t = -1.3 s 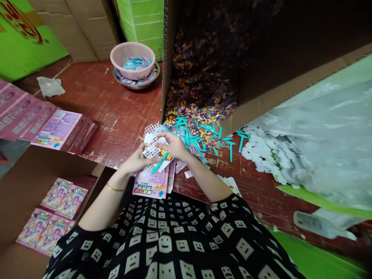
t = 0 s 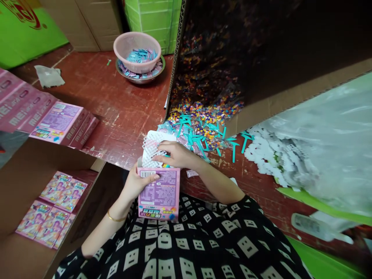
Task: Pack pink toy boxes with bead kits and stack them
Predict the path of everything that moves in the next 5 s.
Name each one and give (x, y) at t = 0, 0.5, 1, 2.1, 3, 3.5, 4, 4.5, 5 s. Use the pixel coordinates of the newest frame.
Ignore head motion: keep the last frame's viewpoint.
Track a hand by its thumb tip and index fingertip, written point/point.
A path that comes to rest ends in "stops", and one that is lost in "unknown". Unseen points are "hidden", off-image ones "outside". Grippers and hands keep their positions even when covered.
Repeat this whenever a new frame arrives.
pink toy box: (159, 193) (162, 203) (164, 204) (168, 200) (52, 120) stops
pink toy box: (163, 139) (163, 139) (163, 139) (163, 139) (158, 170) (160, 168) (165, 188) (172, 202) (175, 200)
bead kit bundle with white pegboard, card and teal tool: (155, 153) (157, 167) hidden hidden hidden hidden hidden hidden hidden
left hand: (159, 175)/(151, 164) (163, 181)/(154, 169) (156, 177)/(147, 171) (164, 177)/(156, 167) (61, 142)/(66, 138) (159, 178)/(146, 156) (159, 174)/(147, 155) (171, 173)/(165, 170) (178, 179)/(172, 170)
right hand: (152, 158)/(160, 159) (161, 168)/(156, 161) (176, 171)/(175, 159) (175, 185)/(168, 176) (171, 155)/(170, 153) (158, 150)/(164, 150) (176, 158)/(173, 155) (178, 175)/(178, 172) (187, 176)/(182, 171)

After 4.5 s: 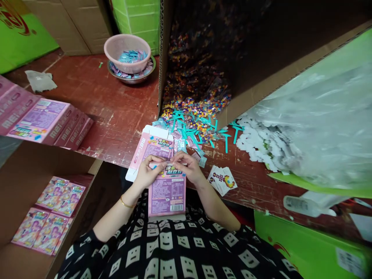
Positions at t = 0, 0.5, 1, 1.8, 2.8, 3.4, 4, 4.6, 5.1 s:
pink toy box: (167, 189) (171, 187) (173, 174) (155, 177) (148, 160) stops
bag of colorful beads: hidden hidden hidden hidden (207, 121) (193, 165) (175, 160) (189, 169) (191, 170)
left hand: (166, 164)/(160, 162) (173, 168)/(167, 162) unknown
right hand: (172, 164)/(173, 162) (181, 165)/(176, 161) (197, 173)/(190, 173) (185, 166)/(190, 162) (204, 128)/(199, 120) (193, 158)/(187, 151) (236, 140)/(246, 135) (234, 171)/(233, 172) (314, 210)/(340, 215)

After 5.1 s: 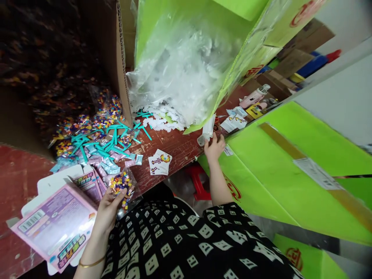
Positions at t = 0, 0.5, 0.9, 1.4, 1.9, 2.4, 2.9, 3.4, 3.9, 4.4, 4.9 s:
bag of colorful beads: (122, 187) (122, 188) (121, 189) (119, 190) (119, 190) (120, 188) (118, 204) (115, 202) (115, 199) (114, 204) (114, 204)
bead pattern card: (162, 160) (162, 160) (160, 160) (160, 159) (162, 151) (161, 159) (110, 188) (109, 184) (108, 182) (109, 185) (110, 185)
white plastic pegboard: hidden hidden hidden hidden hidden hidden hidden hidden (158, 131) (157, 135) (150, 132)
left hand: (129, 191)/(123, 180) (127, 192)/(124, 184) (125, 193)/(122, 184) (122, 191)/(121, 184) (124, 192)/(121, 183) (114, 190)/(119, 181) (114, 190)/(117, 187) (112, 185)/(112, 180) (109, 184)/(108, 180) (110, 187)/(110, 183) (109, 187)/(109, 184)
right hand: (206, 140)/(214, 134) (193, 141)/(196, 144) (164, 160)/(169, 156) (165, 153)/(169, 155) (168, 147)/(169, 149) (162, 153)/(164, 152) (145, 136)/(147, 133) (150, 132)/(152, 133) (148, 124)/(149, 119) (153, 136)/(150, 126) (141, 121)/(139, 115)

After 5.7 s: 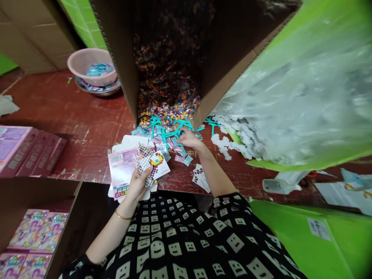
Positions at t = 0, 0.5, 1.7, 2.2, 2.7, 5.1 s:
pink toy box: (124, 171) (124, 171) (128, 172) (131, 175) (133, 190) (131, 168)
bag of colorful beads: (151, 180) (157, 184) (128, 141) (132, 147) hidden hidden
bead pattern card: (158, 164) (161, 169) (129, 139) (132, 144) hidden hidden
white plastic pegboard: (146, 159) (147, 164) (122, 127) (125, 137) (110, 158) (128, 172)
teal T-shaped tool: (177, 138) (159, 163) (128, 133) (130, 143) (126, 156) hidden
left hand: (154, 166)/(149, 160) (153, 167)/(154, 162) (124, 168)/(110, 160) (130, 173)/(111, 162) (119, 177)/(109, 166) (138, 186)/(116, 168)
right hand: (174, 142)/(173, 132) (155, 155)/(152, 153) (121, 127)/(125, 122) (124, 135)/(127, 132) (116, 158)/(115, 154) (135, 167)/(126, 170)

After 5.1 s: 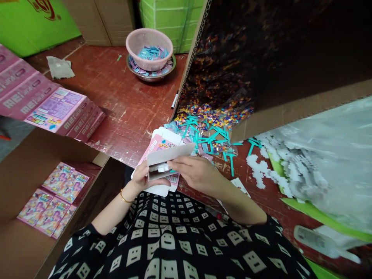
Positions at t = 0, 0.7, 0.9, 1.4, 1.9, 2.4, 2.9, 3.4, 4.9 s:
pink toy box: (164, 163) (166, 160) (166, 165) (162, 167) (161, 165) (163, 154) (131, 139) (40, 105) (52, 104)
pink toy box: (162, 146) (162, 146) (162, 146) (162, 146) (162, 146) (162, 146) (162, 146) (157, 172) (166, 179)
left hand: (164, 182)/(149, 158) (154, 163)/(145, 162) (159, 175)/(155, 163) (147, 170)/(151, 161) (161, 176)/(155, 163) (158, 161)/(160, 155) (151, 156)/(118, 136) (75, 116)/(47, 101) (160, 157)/(150, 142)
right hand: (177, 168)/(166, 166) (176, 165)/(173, 162) (176, 173)/(180, 163) (171, 169)/(162, 160) (171, 174)/(165, 163) (172, 161)/(164, 154) (149, 134)/(147, 123) (142, 137)/(140, 131) (176, 149)/(177, 139)

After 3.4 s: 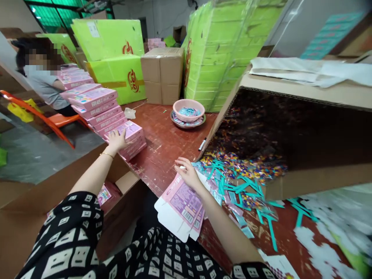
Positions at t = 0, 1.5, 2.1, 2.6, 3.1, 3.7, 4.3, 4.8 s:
pink toy box: (183, 203) (193, 214) (193, 238) (197, 236) (199, 194) (176, 209) (186, 206) (189, 200)
small accessory packet: hidden hidden hidden hidden hidden (223, 211) (223, 170) hidden
left hand: (134, 142)/(124, 131) (188, 189)/(179, 174) (190, 201)/(185, 198) (197, 213)/(192, 205) unknown
right hand: (176, 167)/(175, 162) (204, 185)/(205, 177) (199, 208)/(199, 206) (209, 213)/(203, 206) (241, 221)/(231, 218) (221, 210)/(224, 211) (221, 167)/(217, 164) (210, 169)/(204, 160)

